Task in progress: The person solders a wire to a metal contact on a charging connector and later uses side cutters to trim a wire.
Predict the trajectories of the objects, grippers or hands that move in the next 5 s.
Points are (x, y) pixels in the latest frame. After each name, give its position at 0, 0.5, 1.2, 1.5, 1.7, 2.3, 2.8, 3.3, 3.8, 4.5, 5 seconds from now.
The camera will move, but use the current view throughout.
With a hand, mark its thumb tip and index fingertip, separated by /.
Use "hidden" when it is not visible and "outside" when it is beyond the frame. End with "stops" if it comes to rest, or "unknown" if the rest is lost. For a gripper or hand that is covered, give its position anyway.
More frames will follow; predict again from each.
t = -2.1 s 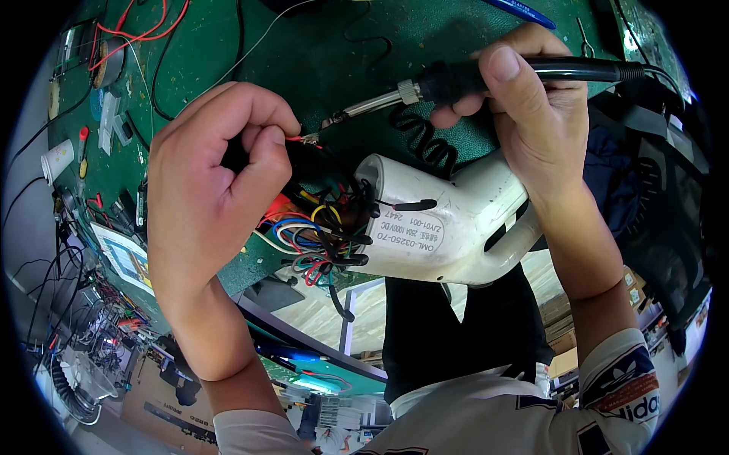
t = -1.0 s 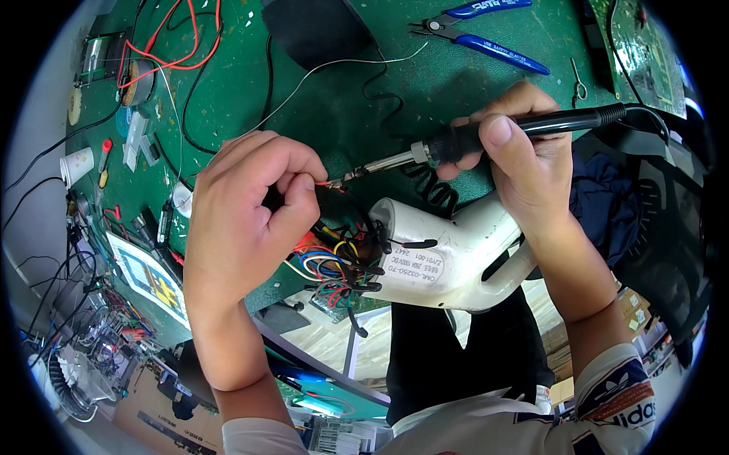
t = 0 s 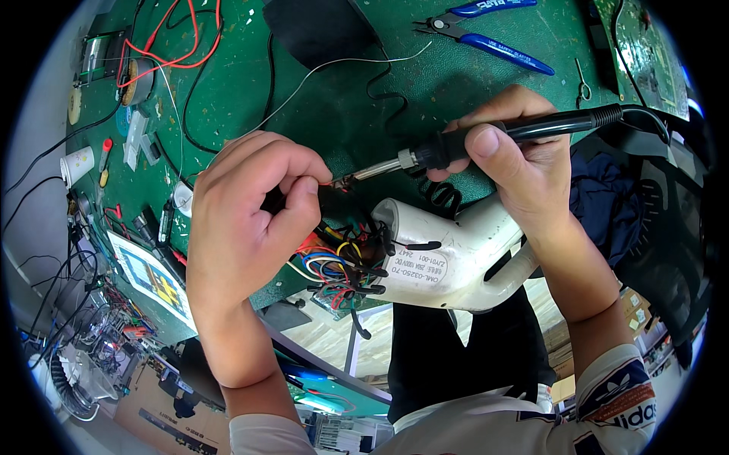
black-handled soldering iron: (460, 143) (459, 139) (459, 138) (461, 132) (471, 133) (502, 114) (509, 116) (511, 121) (484, 128) (473, 129) (465, 125)
red wire with small black component: (322, 184) (322, 181) (318, 180) (317, 180) (317, 182) (311, 176) (316, 192) (317, 202) (323, 195) stops
left hand: (291, 184)/(304, 175) (295, 183)/(302, 173) (298, 182)/(307, 167) (293, 183)/(299, 166) (296, 184)/(305, 169) (301, 188)/(307, 168) (293, 196)/(299, 184) (293, 207)/(307, 192) (303, 199)/(312, 183) stops
right hand: (467, 139)/(467, 137) (469, 132)/(467, 129) (465, 126)/(469, 130) (470, 116)/(469, 127) (483, 107)/(475, 122) (535, 106)/(503, 86) (546, 110)/(506, 90) (554, 104)/(506, 95) (505, 99)/(473, 110) (492, 94)/(461, 117) (481, 90)/(456, 111)

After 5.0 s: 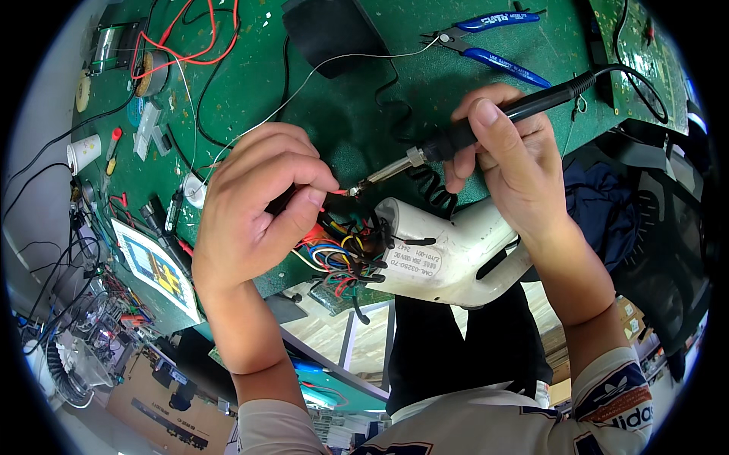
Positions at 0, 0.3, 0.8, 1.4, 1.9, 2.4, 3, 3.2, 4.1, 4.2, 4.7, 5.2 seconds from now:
black-handled soldering iron: (464, 134) (462, 135) (461, 128) (492, 125) (533, 117) (539, 123) (548, 118) (547, 118) (513, 115) (512, 125) (498, 121) (491, 116)
red wire with small black component: (331, 191) (331, 192) (331, 194) (331, 193) (329, 179) (346, 162) (337, 163) (339, 163) (341, 168) stops
left hand: (314, 192)/(323, 183) (314, 196)/(314, 184) (315, 199)/(315, 185) (314, 199)/(317, 184) (320, 197)/(322, 171) (333, 182)/(326, 164) (323, 177)/(322, 157) (321, 175)/(323, 157) (316, 170)/(319, 158) (316, 168)/(318, 156) (323, 169)/(325, 157) (324, 170)/(326, 155)
right hand: (479, 104)/(456, 121) (479, 104)/(453, 120) (475, 90)/(452, 116) (524, 91)/(484, 108) (569, 98)/(528, 91) (572, 111)/(528, 95) (584, 108)/(539, 92) (583, 109)/(537, 90) (556, 102)/(501, 89) (541, 120)/(493, 98) (513, 109)/(483, 103) (513, 100)/(476, 98)

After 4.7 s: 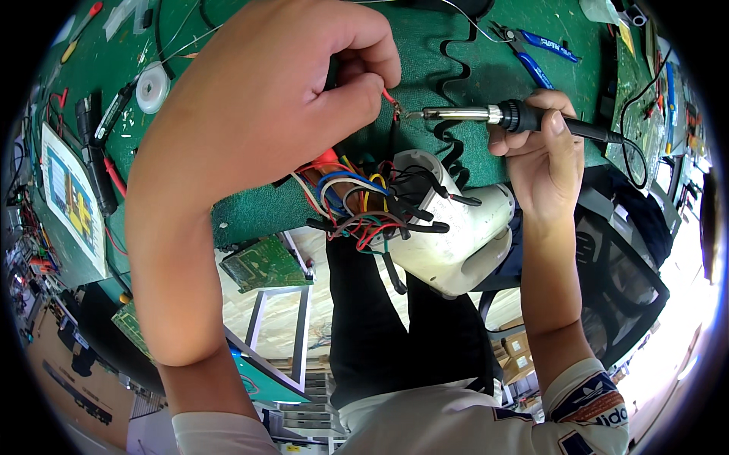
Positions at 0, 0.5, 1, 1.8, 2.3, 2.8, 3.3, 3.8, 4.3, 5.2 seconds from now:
black-handled soldering iron: (538, 118) (533, 112) (527, 110) (531, 110) (525, 106) (519, 96) (518, 92) (515, 88) (508, 78) (490, 57)
red wire with small black component: (386, 94) (386, 94) (386, 93) (382, 94) (382, 94) (382, 96) (383, 99) (383, 100) (380, 102) (371, 104)
left hand: (367, 85)/(370, 75) (369, 86)/(373, 73) (372, 88)/(374, 78) (358, 87)/(363, 75) (354, 89)/(359, 77) (358, 92)/(358, 80) (361, 90)/(359, 80) (363, 93)/(361, 83) (366, 99)/(356, 85) (359, 99)/(352, 85)
right hand: (557, 114)/(528, 99) (560, 107)/(523, 92) (552, 101)/(518, 91) (561, 101)/(525, 91) (556, 92)/(510, 92) (545, 79)/(502, 85) (543, 72)/(508, 78) (536, 63)/(506, 85) (528, 51)/(485, 74) (511, 14)/(496, 68)

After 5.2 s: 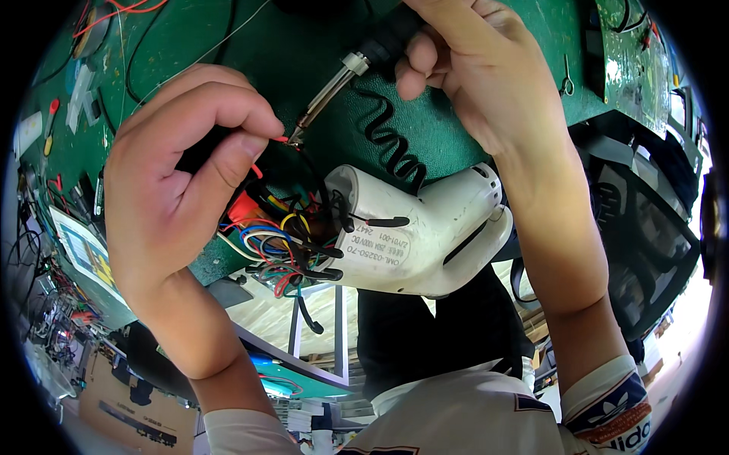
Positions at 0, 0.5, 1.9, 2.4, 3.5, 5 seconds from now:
black-handled soldering iron: (401, 27) (403, 24) (561, 81) (590, 88) (642, 61) (534, 76)
left hand: (261, 140)/(249, 129) (257, 139)/(246, 129) (246, 152)/(244, 138) (247, 148)/(246, 133) (248, 167)/(247, 137) unknown
right hand: outside/(412, 38) outside/(416, 42) (607, 78)/(553, 45) (616, 103)/(587, 61) (650, 71)/(634, 39) (545, 80)/(527, 60)

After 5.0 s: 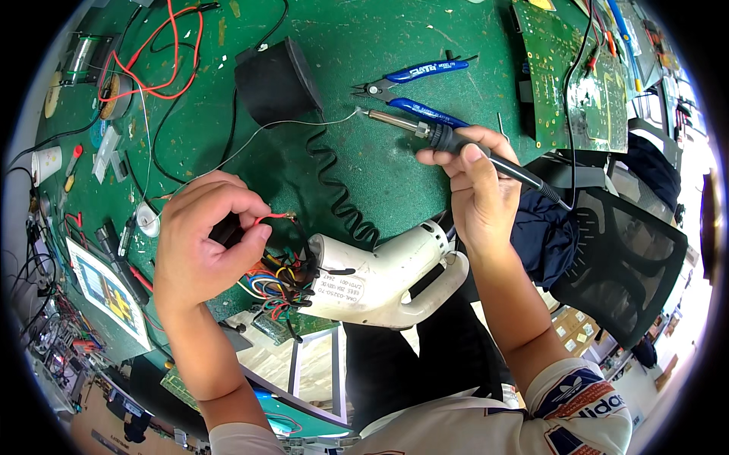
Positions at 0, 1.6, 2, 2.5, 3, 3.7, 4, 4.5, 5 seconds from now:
black-handled soldering iron: (461, 144) (405, 221) (397, 224) (392, 228) (394, 230) (394, 227) (396, 226) (425, 200) (431, 185)
right hand: (469, 147)/(456, 131) (417, 229)/(398, 200) (404, 236)/(392, 204) (393, 249)/(382, 206) (391, 251)/(381, 211) (391, 247)/(381, 208) (392, 244)/(382, 206) (432, 222)/(412, 180) (422, 198)/(419, 171)

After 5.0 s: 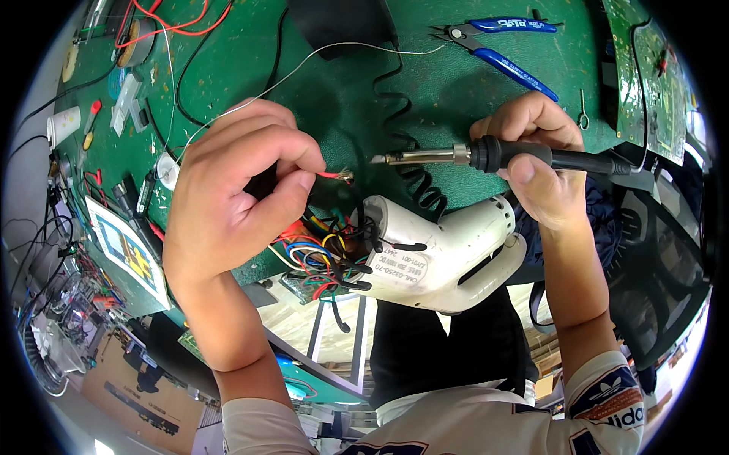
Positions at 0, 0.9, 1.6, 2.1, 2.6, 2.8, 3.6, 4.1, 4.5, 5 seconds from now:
black-handled soldering iron: (519, 155) (484, 143) (479, 135) (483, 136) (481, 138) (482, 141) (484, 142) (478, 140) (478, 137) (475, 135)
right hand: (512, 168)/(503, 136) (473, 168)/(464, 127) (474, 155)/(457, 120) (476, 157)/(464, 122) (473, 164)/(461, 122) (475, 166)/(463, 128) (477, 166)/(467, 126) (472, 168)/(463, 128) (472, 165)/(460, 123) (472, 159)/(459, 119)

